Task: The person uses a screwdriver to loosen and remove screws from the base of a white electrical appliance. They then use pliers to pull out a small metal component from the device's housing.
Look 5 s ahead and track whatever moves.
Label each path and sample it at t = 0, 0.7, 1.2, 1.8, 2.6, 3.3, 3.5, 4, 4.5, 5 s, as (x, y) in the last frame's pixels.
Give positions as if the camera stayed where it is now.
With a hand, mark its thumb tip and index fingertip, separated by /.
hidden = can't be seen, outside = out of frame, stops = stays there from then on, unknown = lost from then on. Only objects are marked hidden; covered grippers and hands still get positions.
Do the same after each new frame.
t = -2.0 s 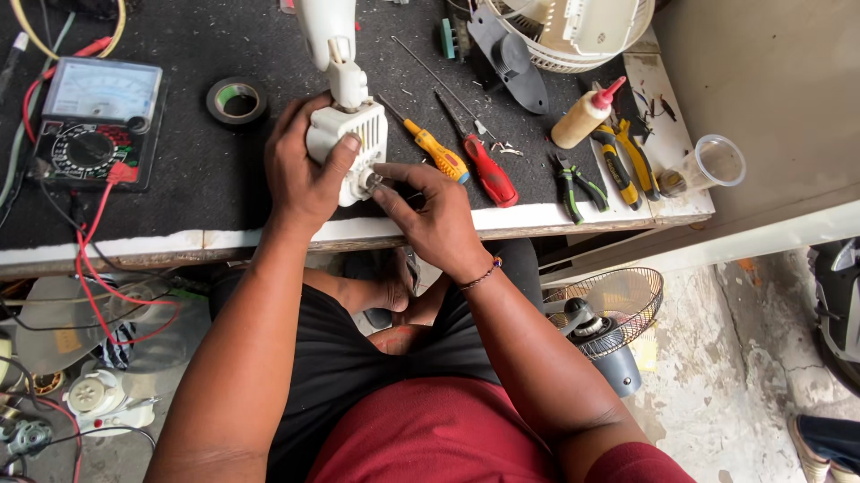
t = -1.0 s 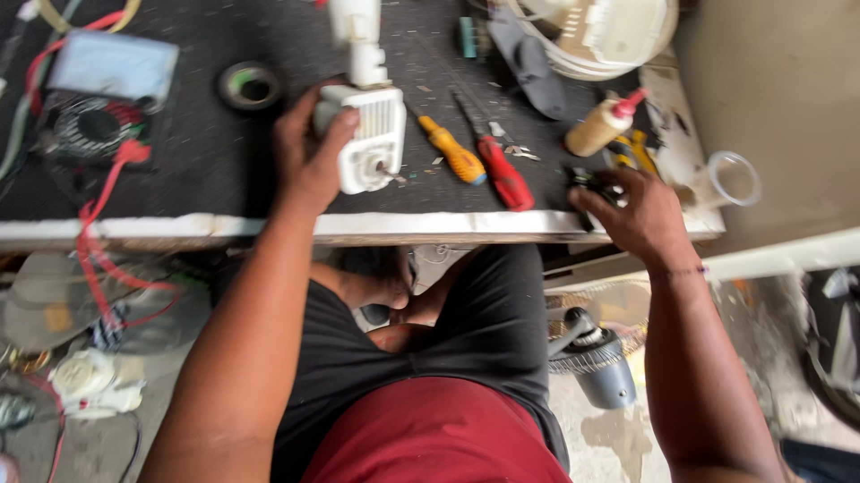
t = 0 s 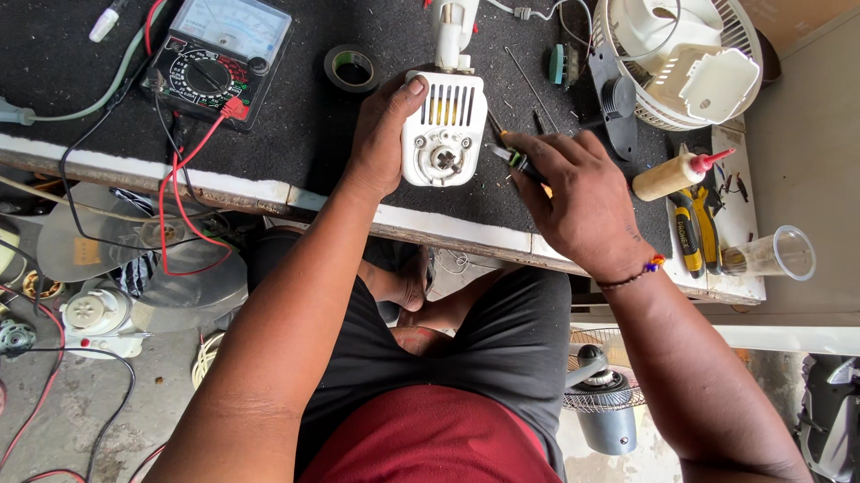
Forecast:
green and black cutting pliers: (521, 162) (513, 116) (509, 115) (556, 149) (532, 188) (507, 168) (515, 167) (532, 156) (530, 107) (518, 109)
left hand: (421, 85)/(435, 91) (419, 73)/(437, 78) (424, 78)/(441, 82) (416, 72)/(435, 82) stops
right hand: (514, 172)/(503, 137) (515, 137)/(491, 95) (513, 142)/(484, 96) (544, 165)/(546, 147) (548, 187)/(516, 172) (501, 168)/(507, 168) (514, 164)/(516, 159) (545, 133)/(542, 118) (560, 80)/(569, 56) (544, 92)/(558, 52)

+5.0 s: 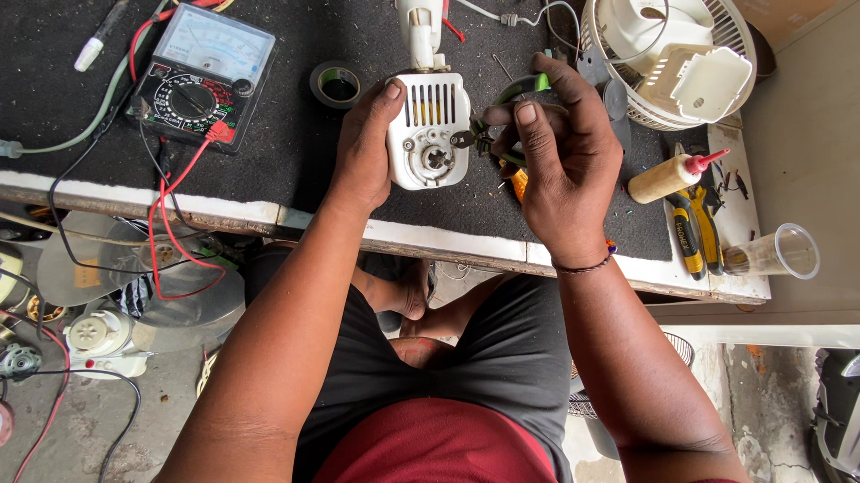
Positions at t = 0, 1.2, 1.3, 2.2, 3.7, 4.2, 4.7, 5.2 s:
green and black cutting pliers: (497, 126) (499, 111) (500, 112) (482, 100) (575, 136) stops
yellow screwdriver with blue cap: (515, 176) (515, 176) (515, 176) (515, 176) (515, 176) (520, 164) (567, 141) (550, 169)
left hand: (397, 87)/(417, 93) (402, 93)/(418, 87) (400, 93)/(416, 84) (405, 99)/(417, 90) (412, 96)/(423, 85) (415, 96)/(425, 84) (404, 98)/(419, 96) (402, 98)/(420, 91)
right hand: (523, 107)/(536, 66) (509, 127)/(526, 61) (511, 124)/(529, 57) (511, 118)/(508, 93) (581, 117)/(591, 107) (498, 190)/(520, 168) (578, 171)/(582, 149) (519, 163)/(544, 141)

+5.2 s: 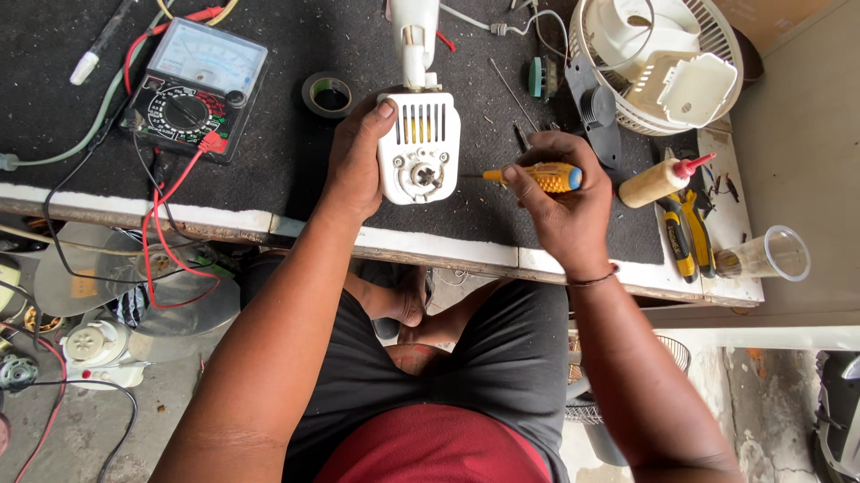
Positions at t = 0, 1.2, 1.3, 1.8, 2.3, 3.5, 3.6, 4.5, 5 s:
yellow screwdriver with blue cap: (527, 176) (522, 213) (518, 212) (525, 209) (522, 225) (527, 197) (528, 199) (558, 209) (539, 215)
left hand: (391, 107)/(409, 101) (400, 111)/(413, 100) (403, 114)/(416, 98) (414, 114)/(424, 103) stops
right hand: (508, 170)/(531, 148) (460, 186)/(471, 184) (458, 184)/(462, 181) (467, 187)/(458, 193) (481, 193)/(468, 210) (469, 187)/(466, 190) (474, 190)/(464, 200) (468, 189)/(482, 181) (461, 185)/(475, 180)

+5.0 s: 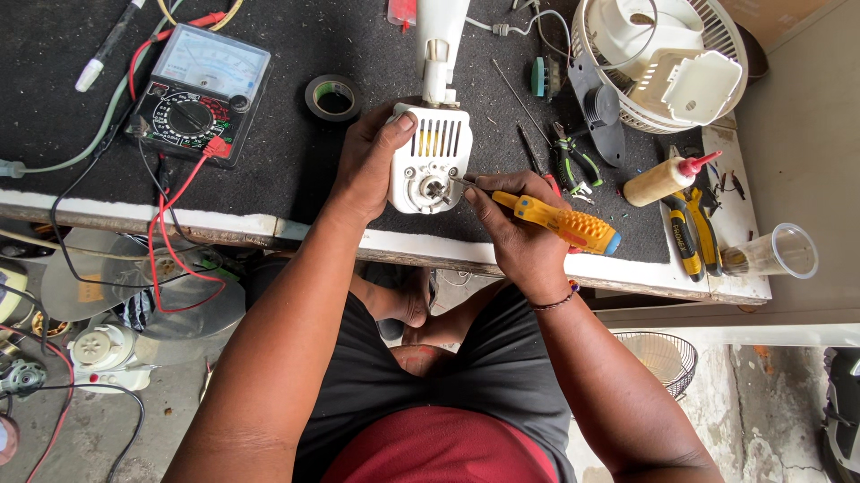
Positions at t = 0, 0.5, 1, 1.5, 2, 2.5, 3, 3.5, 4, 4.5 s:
yellow screwdriver with blue cap: (543, 216) (546, 201) (512, 246) (574, 200) (543, 220) (532, 219) (588, 182) (552, 210) (547, 200) (566, 234)
right hand: (464, 187)/(478, 181) (468, 189)/(471, 187) (468, 202)/(474, 214) (481, 186)/(502, 179) (459, 191)/(479, 188) (481, 194)/(473, 199) (488, 176)/(509, 168) (471, 190)/(490, 185) (472, 187)/(471, 189) (493, 197)/(479, 216)

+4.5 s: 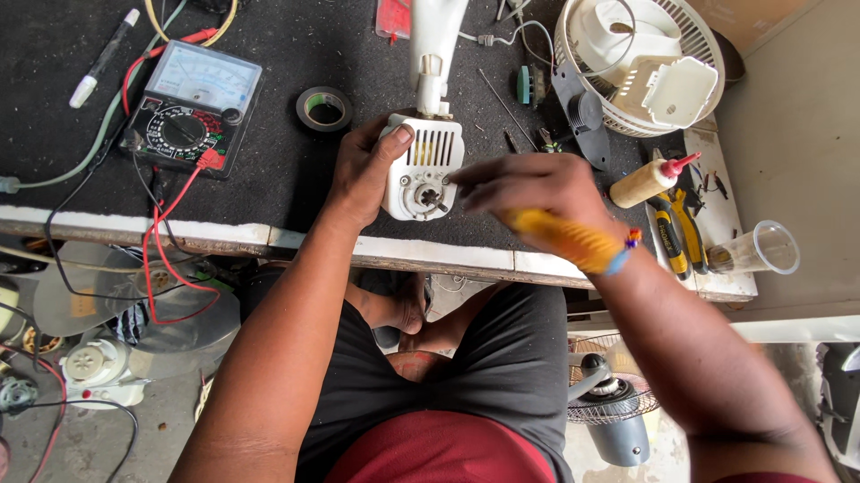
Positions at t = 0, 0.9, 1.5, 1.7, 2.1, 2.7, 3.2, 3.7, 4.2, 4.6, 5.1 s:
yellow screwdriver with blue cap: (551, 233) (540, 205) (511, 203) (502, 243) (587, 183) (544, 215) (540, 206) (520, 214) (574, 203) (547, 211) (544, 199)
right hand: (480, 199)/(467, 218) (462, 191)/(479, 185) (460, 189)/(457, 193) (463, 202)/(456, 219) (486, 173)/(497, 168) (478, 195)/(484, 193) (472, 190)/(480, 188) (464, 196)/(462, 204) (482, 189)/(489, 195) (476, 193)/(483, 190) (469, 189)/(480, 181)

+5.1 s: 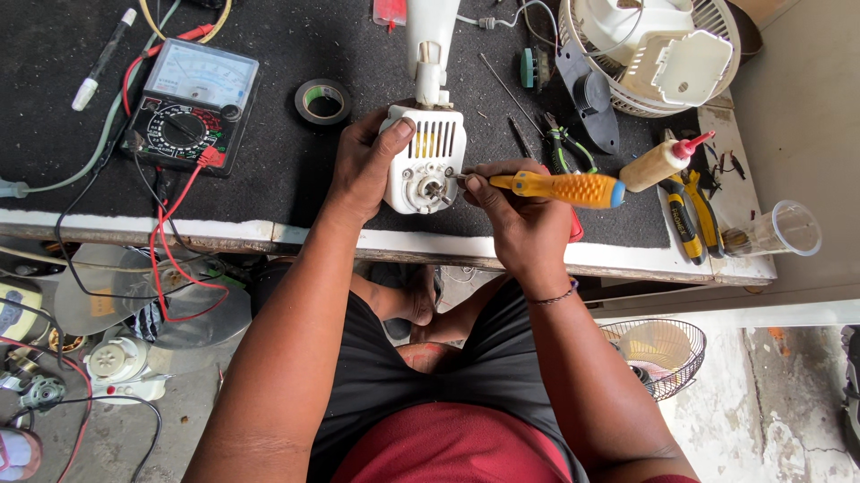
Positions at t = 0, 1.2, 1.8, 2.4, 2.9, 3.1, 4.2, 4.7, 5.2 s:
white fan motor housing with stand: (425, 153) (426, 154) (425, 154) (425, 155) (421, 142) (428, 134) (446, 133) stops
yellow screwdriver with blue cap: (548, 186) (556, 184) (543, 184) (565, 189) (583, 215) (601, 227) (554, 218) (524, 190) (521, 165)
left hand: (416, 127)/(423, 117) (423, 126)/(427, 122) (422, 130)/(426, 129) (421, 126)/(425, 129) (403, 116)/(414, 109) (416, 113)/(417, 97) (449, 126)/(422, 88) (439, 130)/(425, 80) (441, 128)/(429, 82)
right hand: (470, 179)/(481, 170) (477, 183)/(487, 177) (468, 180)/(480, 172) (488, 183)/(484, 193) (512, 186)/(520, 182) (520, 190)/(529, 185) (481, 183)/(491, 176) (459, 175)/(469, 174) (463, 171)/(459, 172)

